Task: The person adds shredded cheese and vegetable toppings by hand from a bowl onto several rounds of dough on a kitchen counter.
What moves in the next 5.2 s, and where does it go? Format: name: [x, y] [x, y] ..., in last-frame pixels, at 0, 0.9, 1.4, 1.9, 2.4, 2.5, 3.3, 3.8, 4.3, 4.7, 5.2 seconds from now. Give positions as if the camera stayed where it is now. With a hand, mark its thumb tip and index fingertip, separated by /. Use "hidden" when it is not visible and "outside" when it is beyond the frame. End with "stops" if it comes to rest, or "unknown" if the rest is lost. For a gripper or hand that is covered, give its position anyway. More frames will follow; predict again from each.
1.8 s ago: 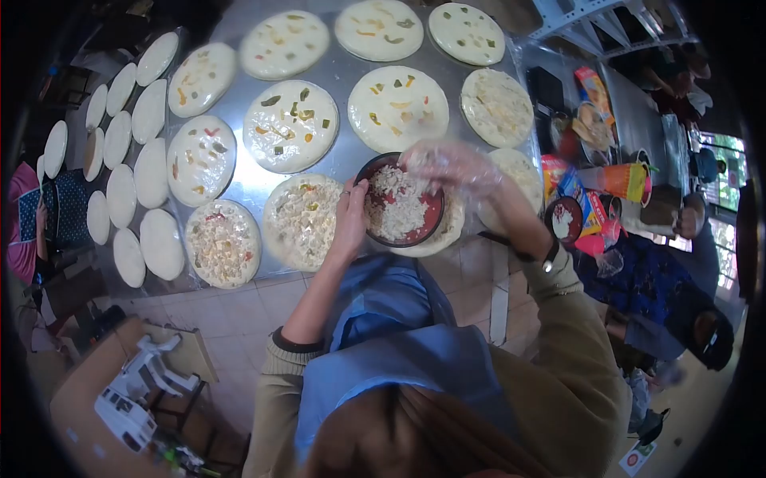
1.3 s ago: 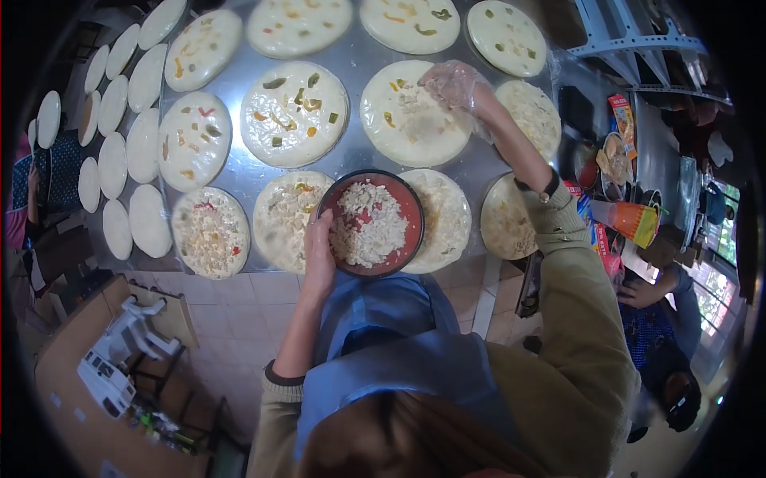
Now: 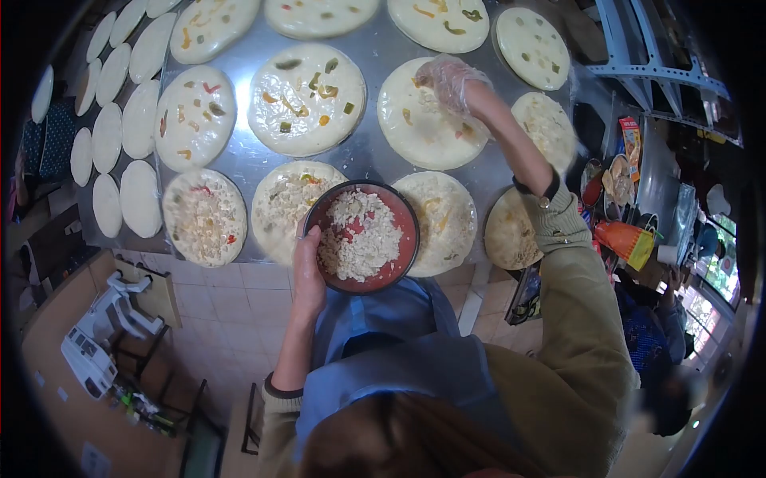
red bowl with black rim, containing shredded topping: hidden [370, 222] [395, 217] [404, 209] [424, 195] [426, 194] [384, 225] [366, 234] stops
right hand: [434, 81]/[423, 79] [472, 129]/[458, 112] [400, 251]/[390, 223] [422, 230]/[407, 226] [443, 200]/[425, 196] [454, 188]/[435, 182] [470, 78]/[469, 74] [438, 74]/[429, 63] [407, 93]/[399, 87] [470, 93]/[463, 83] [479, 120]/[472, 113]

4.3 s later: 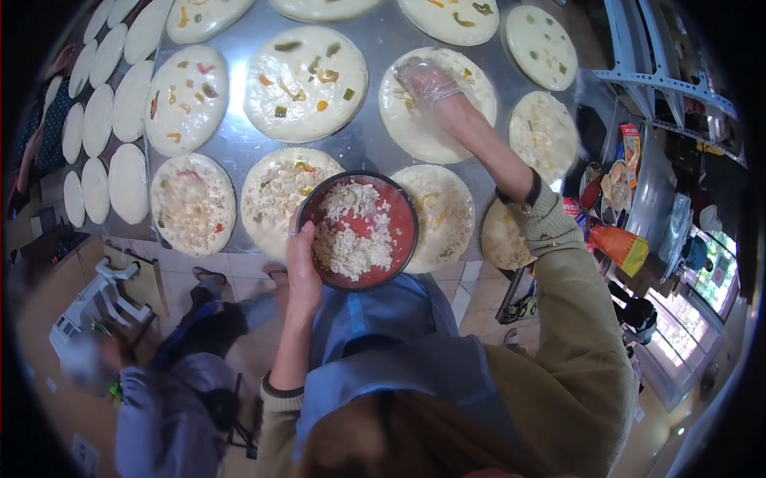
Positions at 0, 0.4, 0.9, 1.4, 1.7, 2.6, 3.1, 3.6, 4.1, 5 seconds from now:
red bowl with black rim, containing shredded topping: [357, 229] [358, 230] [362, 227] [355, 226] [350, 224] [353, 223] [364, 231] [428, 323] [414, 351] [410, 317]
left hand: [302, 227]/[314, 210] [305, 225]/[318, 207] [309, 220]/[321, 201] [301, 219]/[312, 202] [298, 218]/[310, 201] [299, 219]/[312, 201] [303, 218]/[323, 197] [405, 303]/[413, 265] [405, 337]/[413, 307] [391, 294]/[397, 269]
right hand: [412, 82]/[404, 75] [477, 86]/[471, 76] [485, 115]/[478, 107] [456, 113]/[451, 101] [439, 124]/[429, 110] [425, 96]/[425, 93] [488, 190]/[461, 187] [479, 360]/[480, 326] [404, 373]/[408, 355] [402, 339]/[399, 328]

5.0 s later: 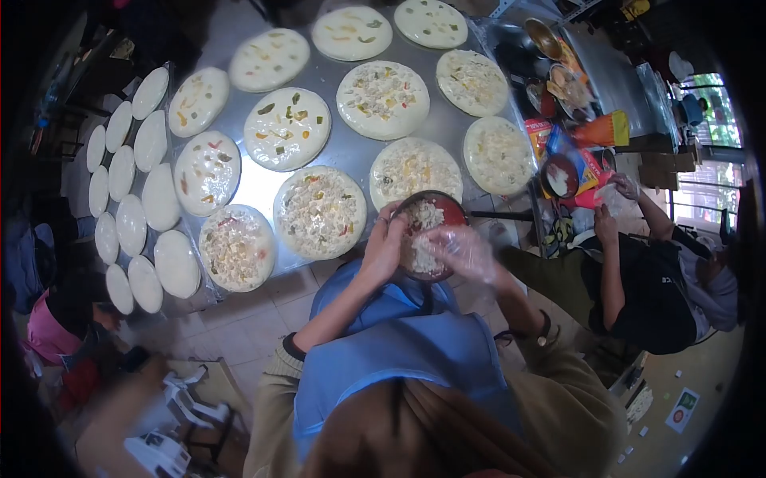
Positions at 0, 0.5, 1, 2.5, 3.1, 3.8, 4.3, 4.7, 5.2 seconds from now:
red bowl with black rim, containing shredded topping: [429, 235] [409, 166] [365, 195] [357, 207] [363, 203] [363, 201] [362, 206] stops
left hand: [400, 216]/[400, 205] [374, 153]/[377, 148] [323, 200]/[333, 196] [315, 215]/[324, 208] [322, 210]/[331, 205] [322, 209]/[330, 204] [317, 217]/[326, 210] stops
right hand: [428, 249]/[422, 244] [432, 89]/[428, 88] [421, 96]/[414, 95] [410, 72]/[404, 69] [395, 64]/[391, 60] [390, 83]/[385, 85] [380, 108]/[376, 108] [395, 110]/[384, 106] [419, 101]/[411, 97]

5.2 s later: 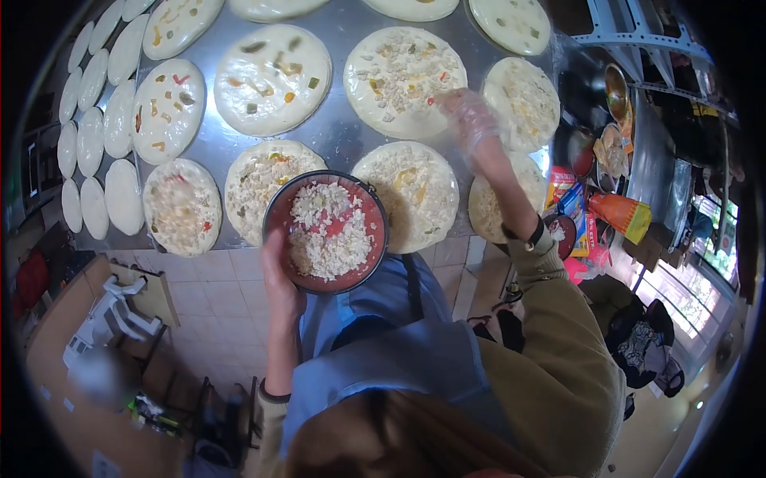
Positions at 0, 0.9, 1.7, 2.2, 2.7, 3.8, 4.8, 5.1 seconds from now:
red bowl with black rim, containing shredded topping: [326, 231] [370, 205] [361, 185] [336, 203] hidden [316, 220] [312, 224] [309, 222]
left hand: [266, 236]/[283, 218] [327, 192]/[327, 172] [310, 174]/[318, 162] [279, 198]/[293, 186] unknown
right hand: [454, 111]/[445, 101] [389, 251]/[384, 244] [470, 82]/[463, 75] [448, 119]/[444, 111] [422, 132]/[407, 116] [383, 126]/[371, 110] [389, 79]/[384, 73] [386, 61]/[372, 50]

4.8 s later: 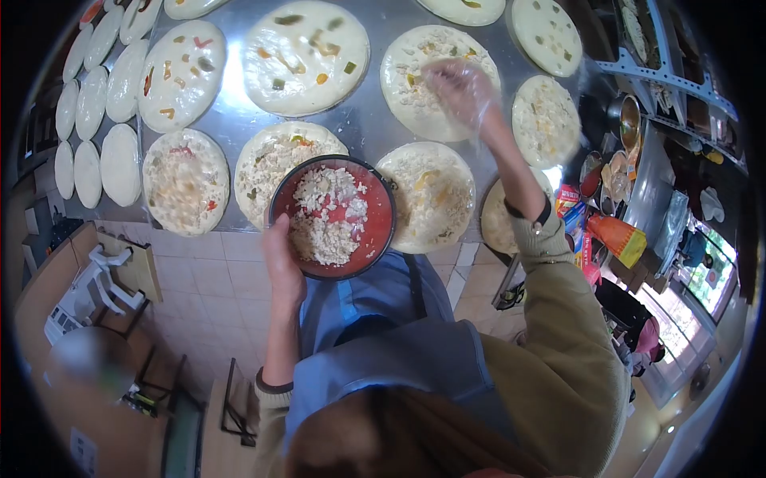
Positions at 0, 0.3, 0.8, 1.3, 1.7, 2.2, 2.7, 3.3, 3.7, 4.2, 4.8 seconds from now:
red bowl with black rim, containing shredded topping: [333, 216] [332, 215] [365, 188] [387, 175] [391, 172] [378, 192] [363, 192] stops
left hand: [274, 220]/[287, 203] [272, 220]/[286, 201] [308, 182]/[315, 162] [338, 158]/[340, 140] [341, 154]/[348, 142] [325, 184]/[333, 171] [309, 188]/[317, 169] [302, 189]/[311, 175] [304, 190]/[312, 171] [307, 184]/[314, 169] [300, 190]/[311, 180]
right hand: [432, 78]/[426, 72] [430, 60]/[417, 46] [369, 232]/[346, 206] [386, 203]/[375, 196] [493, 85]/[485, 77] [472, 40]/[471, 33] [430, 30]/[424, 32] [424, 56]/[415, 48] [471, 53]/[463, 47] [463, 72]/[452, 54] [477, 36]/[472, 28]

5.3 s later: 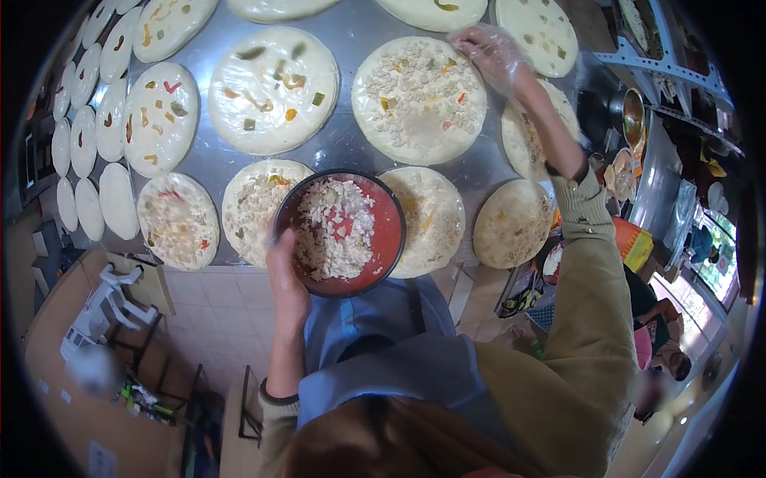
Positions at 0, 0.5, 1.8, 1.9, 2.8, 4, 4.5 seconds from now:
red bowl with black rim, containing shredded topping: [339, 233] [345, 229] [365, 227] [354, 229] [299, 222] hidden [299, 229]
left hand: [276, 236]/[291, 216] [285, 231]/[298, 209] [318, 220]/[318, 186] [301, 220]/[307, 189] [246, 204]/[263, 188] unknown
right hand: [462, 47]/[458, 41] [480, 85]/[476, 78] [383, 281]/[377, 269] [368, 283]/[363, 271] [441, 195]/[438, 176] [450, 103]/[443, 97] [477, 93]/[474, 83]

